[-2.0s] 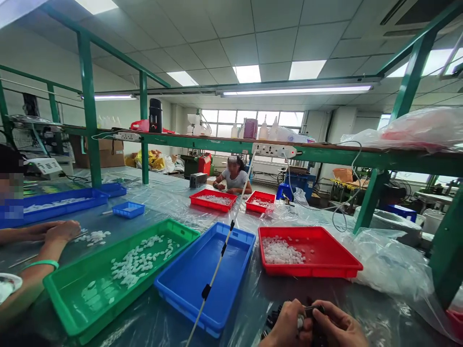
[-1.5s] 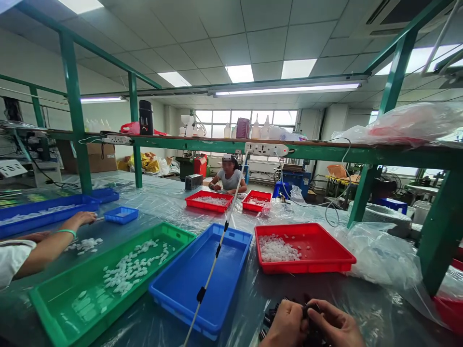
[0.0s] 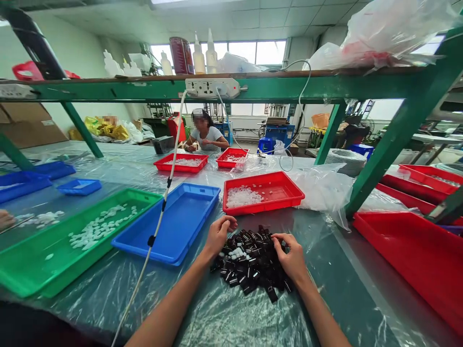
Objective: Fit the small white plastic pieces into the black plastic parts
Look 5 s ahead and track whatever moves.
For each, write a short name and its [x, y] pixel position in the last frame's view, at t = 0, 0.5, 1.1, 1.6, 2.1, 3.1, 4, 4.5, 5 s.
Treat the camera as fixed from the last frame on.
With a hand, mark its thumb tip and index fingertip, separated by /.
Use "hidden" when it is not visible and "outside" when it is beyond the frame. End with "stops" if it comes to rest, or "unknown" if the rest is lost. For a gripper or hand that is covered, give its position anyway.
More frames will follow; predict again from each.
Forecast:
left hand: [230, 222]/[237, 223] [245, 255]/[240, 252] [246, 254]/[241, 254] [247, 255]/[239, 257] [241, 236]/[238, 248] [255, 225]/[258, 240] [253, 221]/[256, 236] [269, 214]/[270, 226] [287, 225]/[284, 223]
right hand: [275, 239]/[271, 239] [272, 240]/[268, 239] [271, 242]/[268, 240] [272, 242]/[269, 239] [269, 227]/[264, 225] [259, 237]/[258, 230] [268, 225]/[268, 218] [268, 225]/[268, 224] [272, 217]/[277, 220]

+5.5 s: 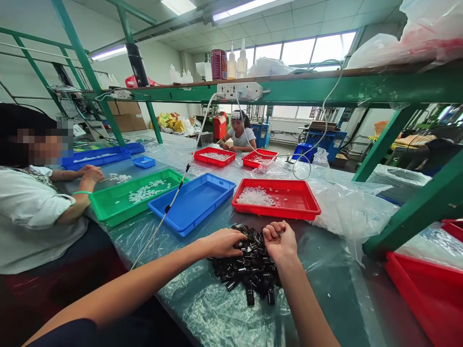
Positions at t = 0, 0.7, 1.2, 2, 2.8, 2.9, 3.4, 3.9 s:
handful of small white plastic pieces: hidden [278, 233] [264, 236] [272, 236] [261, 239] [260, 239] [254, 241] [268, 238]
left hand: [241, 255]/[248, 245] [237, 245]/[240, 248] [262, 224]/[263, 220] [234, 253]/[234, 252] [234, 254]/[236, 254] [234, 254]/[234, 254] [253, 229]/[253, 228] [241, 237]/[243, 233]
right hand: [279, 222]/[284, 230] [278, 221]/[282, 228] [265, 221]/[268, 228] [274, 220]/[276, 230] [270, 222]/[272, 232] [269, 222]/[271, 232] [254, 227]/[255, 229] [267, 221]/[270, 229]

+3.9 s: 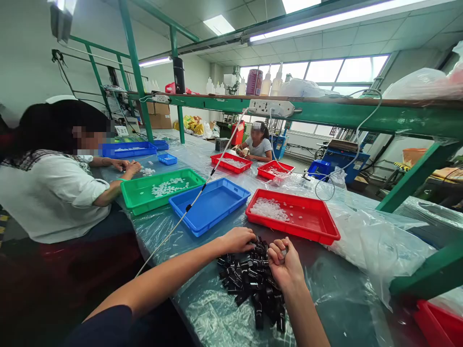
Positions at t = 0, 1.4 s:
left hand: [252, 247]/[255, 244] [259, 227]/[260, 226]

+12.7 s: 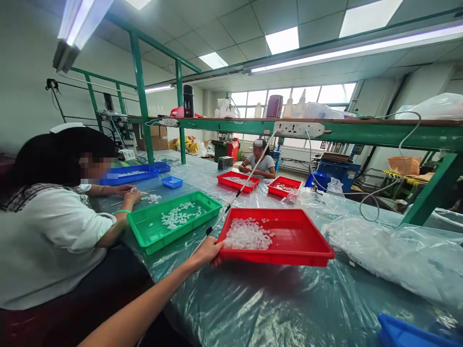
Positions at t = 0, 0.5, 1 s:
large red tray of white pieces: [273, 236] [291, 255] hidden
left hand: [225, 244]/[222, 257] [224, 254]/[219, 264] [208, 273]/[215, 263]

